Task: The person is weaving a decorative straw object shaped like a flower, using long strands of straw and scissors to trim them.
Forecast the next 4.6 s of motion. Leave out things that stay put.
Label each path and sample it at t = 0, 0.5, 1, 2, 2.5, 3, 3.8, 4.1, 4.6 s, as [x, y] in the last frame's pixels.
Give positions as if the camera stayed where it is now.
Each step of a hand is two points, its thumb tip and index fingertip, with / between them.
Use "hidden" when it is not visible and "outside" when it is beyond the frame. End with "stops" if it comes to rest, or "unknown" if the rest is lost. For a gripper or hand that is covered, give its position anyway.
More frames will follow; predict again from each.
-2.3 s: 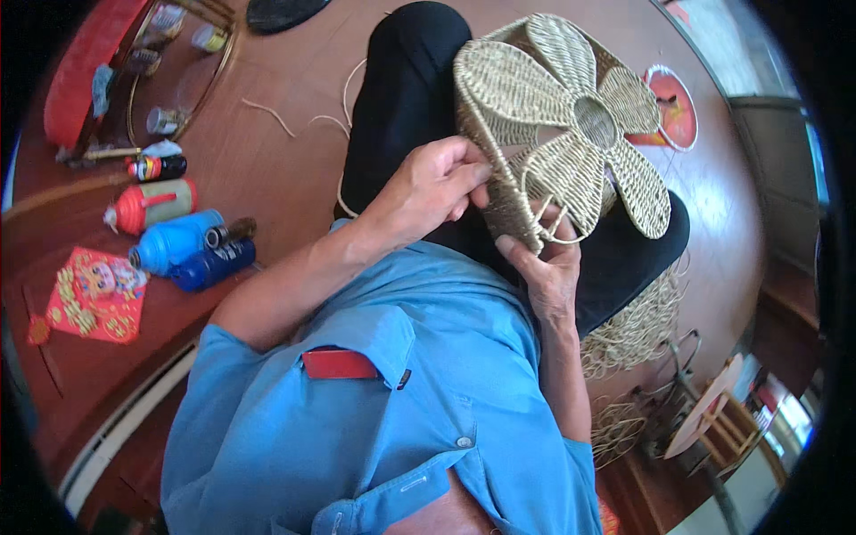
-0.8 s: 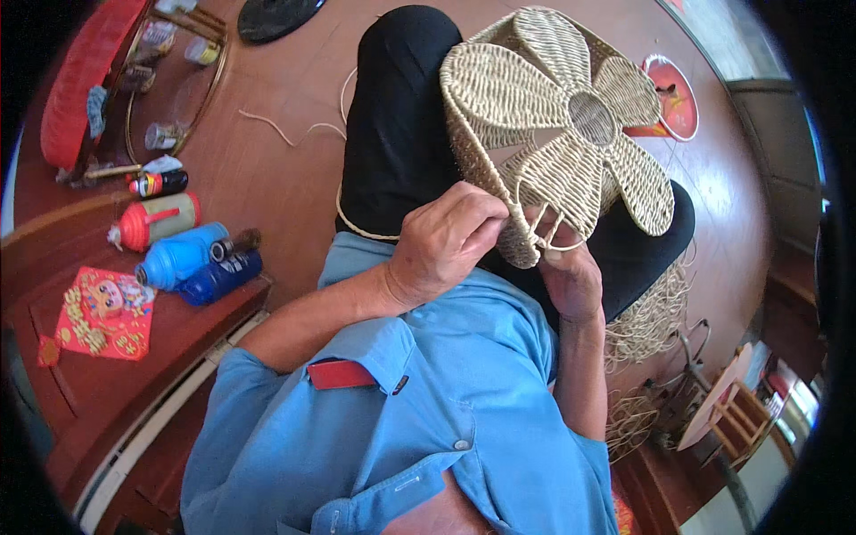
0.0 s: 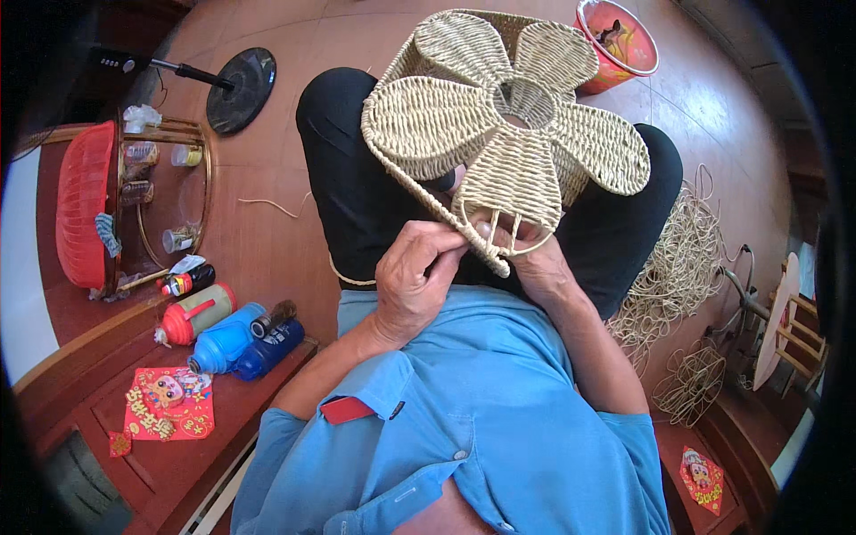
long straw strand: [345, 278] [340, 268] [339, 260] [346, 258] [347, 260] [533, 254] [543, 239] [531, 237] [526, 249]
left hand: [456, 249]/[460, 240] [477, 234]/[495, 206] [467, 217]/[469, 209] [493, 255]/[496, 241] [489, 245]/[492, 233] [495, 235]/[509, 221] [514, 242]/[518, 233] [513, 244]/[513, 233] [481, 229]/[479, 219]
right hand: [479, 228]/[472, 214] [494, 218]/[479, 203] [491, 226]/[474, 208] [507, 231]/[484, 219] [546, 240]/[530, 238] [560, 252]/[547, 249] [553, 235]/[544, 227] [523, 254]/[532, 231] [544, 263]/[548, 254]

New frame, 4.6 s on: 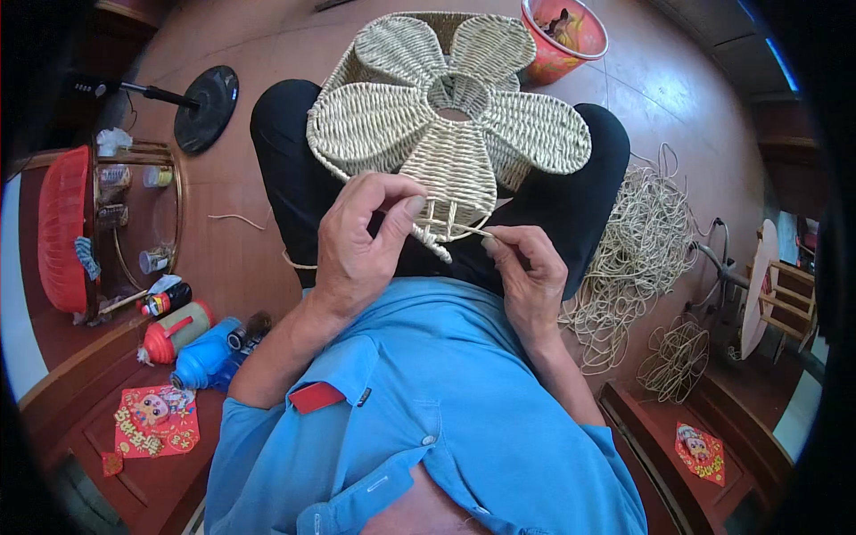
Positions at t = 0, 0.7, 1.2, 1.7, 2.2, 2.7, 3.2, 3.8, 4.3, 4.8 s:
long straw strand: [468, 229] [459, 231] [462, 231] [443, 232] [431, 225] [430, 217] [438, 210] [435, 222] stops
left hand: [419, 212]/[416, 203] [423, 228]/[428, 217] [442, 239]/[448, 225] [413, 232]/[411, 225] [415, 225]/[411, 215] [422, 212]/[415, 203] [429, 202]/[418, 204] [418, 235]/[422, 221] [425, 254]/[431, 232] [416, 260]/[428, 232]
right hand: [491, 242]/[493, 234] [476, 230]/[471, 223] [474, 237]/[470, 217] [464, 226]/[475, 215] [451, 248]/[444, 229] [443, 236]/[448, 229] [442, 229]/[456, 234] [448, 233]/[462, 236] [450, 233]/[465, 240] [449, 227]/[454, 228]

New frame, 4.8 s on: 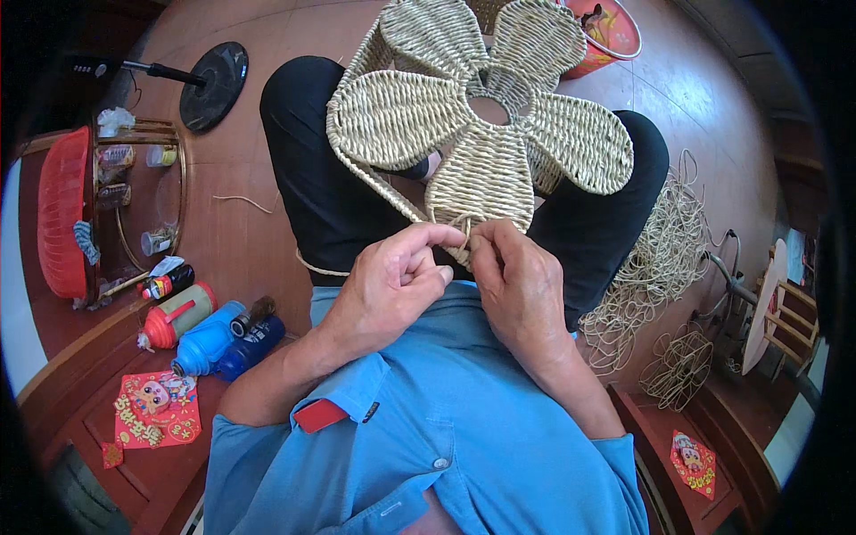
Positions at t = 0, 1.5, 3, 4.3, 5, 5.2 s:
long straw strand: [467, 233] [464, 231] [410, 254] [405, 251] [426, 215] [394, 216]
left hand: [444, 274]/[457, 242] [446, 237]/[447, 220] [384, 262]/[384, 268] [374, 262]/[377, 259] [385, 200]/[380, 189] [436, 248]/[438, 232]
right hand: [480, 240]/[485, 240] [473, 241]/[462, 240] [482, 275]/[497, 249] [445, 264]/[451, 247] [459, 224]/[477, 228] [486, 219]/[501, 220]

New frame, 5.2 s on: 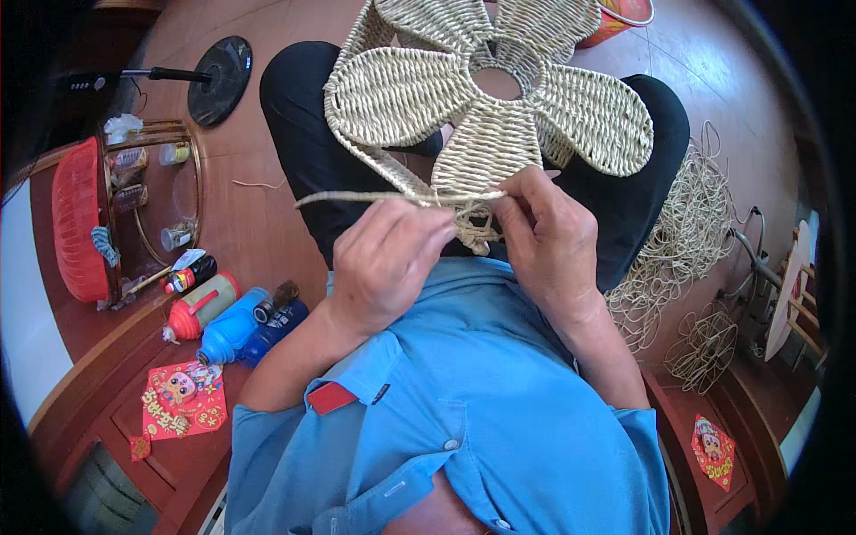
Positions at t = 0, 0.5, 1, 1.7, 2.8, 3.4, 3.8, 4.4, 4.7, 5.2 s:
long straw strand: [401, 198] [384, 150] [375, 181] [377, 190] stops
left hand: [447, 230]/[447, 214] [441, 225]/[458, 203] [458, 225]/[457, 215] [451, 231]/[450, 214] [450, 227]/[443, 208] [447, 229]/[443, 209] [453, 228]/[452, 208] [454, 223]/[452, 208] [458, 217]/[458, 205] [480, 250]/[479, 227]
right hand: [498, 197]/[514, 198] [464, 176]/[481, 172] [524, 238]/[534, 209] [469, 219]/[471, 200] [468, 210]/[490, 167] [480, 212]/[508, 170] [488, 215]/[509, 184] [500, 222]/[511, 185] [527, 226]/[507, 203] [524, 219]/[513, 209]

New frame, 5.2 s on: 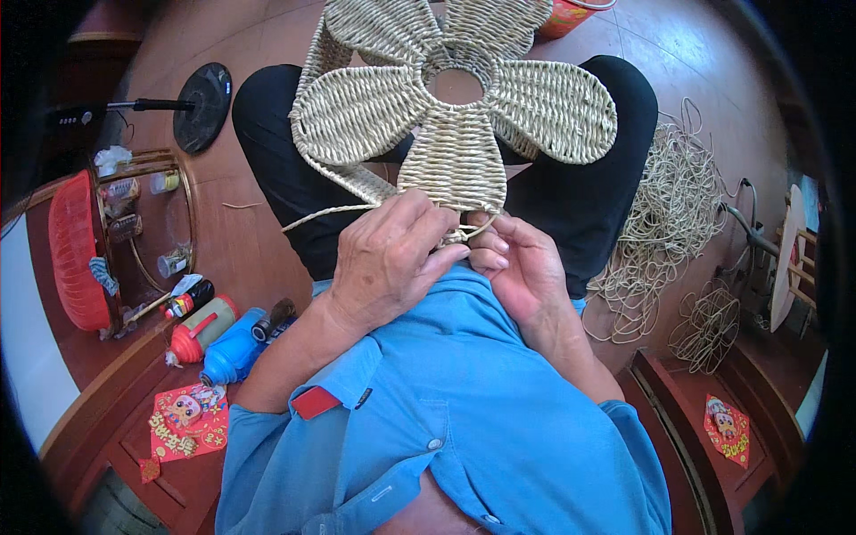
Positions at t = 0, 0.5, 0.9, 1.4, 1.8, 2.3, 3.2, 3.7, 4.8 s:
long straw strand: [348, 207] [350, 201] [501, 217] [580, 231] [618, 251] [512, 221] [562, 224] [575, 186] [622, 253]
left hand: [454, 251]/[448, 228] [464, 247]/[464, 231] [464, 235]/[466, 224] [486, 244]/[492, 232] [482, 247]/[492, 233] [477, 241]/[488, 231] [469, 228]/[471, 218] [464, 239]/[471, 225] [485, 227]/[484, 220]
right hand: [498, 216]/[486, 207] [497, 216]/[494, 202] [537, 222]/[531, 218] [655, 255]/[659, 242] [712, 286]/[712, 289] [519, 228]/[518, 208] [499, 242]/[489, 219] [505, 222]/[483, 214] [751, 303]/[747, 300]

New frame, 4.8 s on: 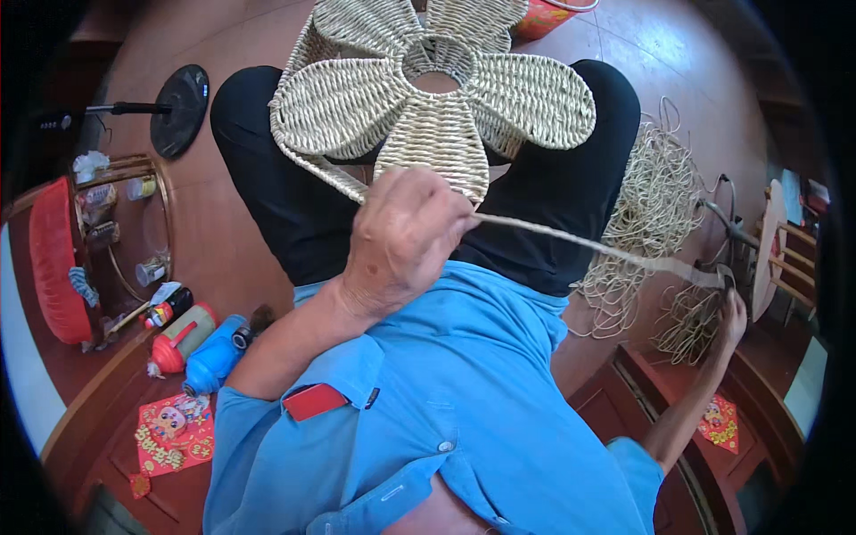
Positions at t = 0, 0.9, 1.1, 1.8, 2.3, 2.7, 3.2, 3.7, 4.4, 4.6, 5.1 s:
long straw strand: [602, 247] [553, 151] [545, 191] [537, 188] [536, 198] [535, 208] [522, 205] [530, 203] [353, 169] [394, 142] [419, 143]
left hand: [466, 224]/[466, 216] [445, 208]/[443, 199] [438, 204]/[444, 189] [408, 211]/[415, 195] [407, 208]/[411, 195] [415, 213]/[413, 199] [410, 220]/[409, 216] [424, 226]/[417, 198] [282, 85]/[286, 78] [380, 61]/[380, 52] [383, 199]/[373, 186]
right hand: [733, 292]/[728, 290] [456, 217]/[446, 195] [457, 218]/[447, 208] [456, 216]/[444, 214] [449, 220]/[436, 224] [453, 219]/[437, 204] [457, 220]/[455, 210] [442, 239]/[443, 219] [416, 237]/[406, 214] [411, 238]/[406, 211] [408, 235]/[409, 212]

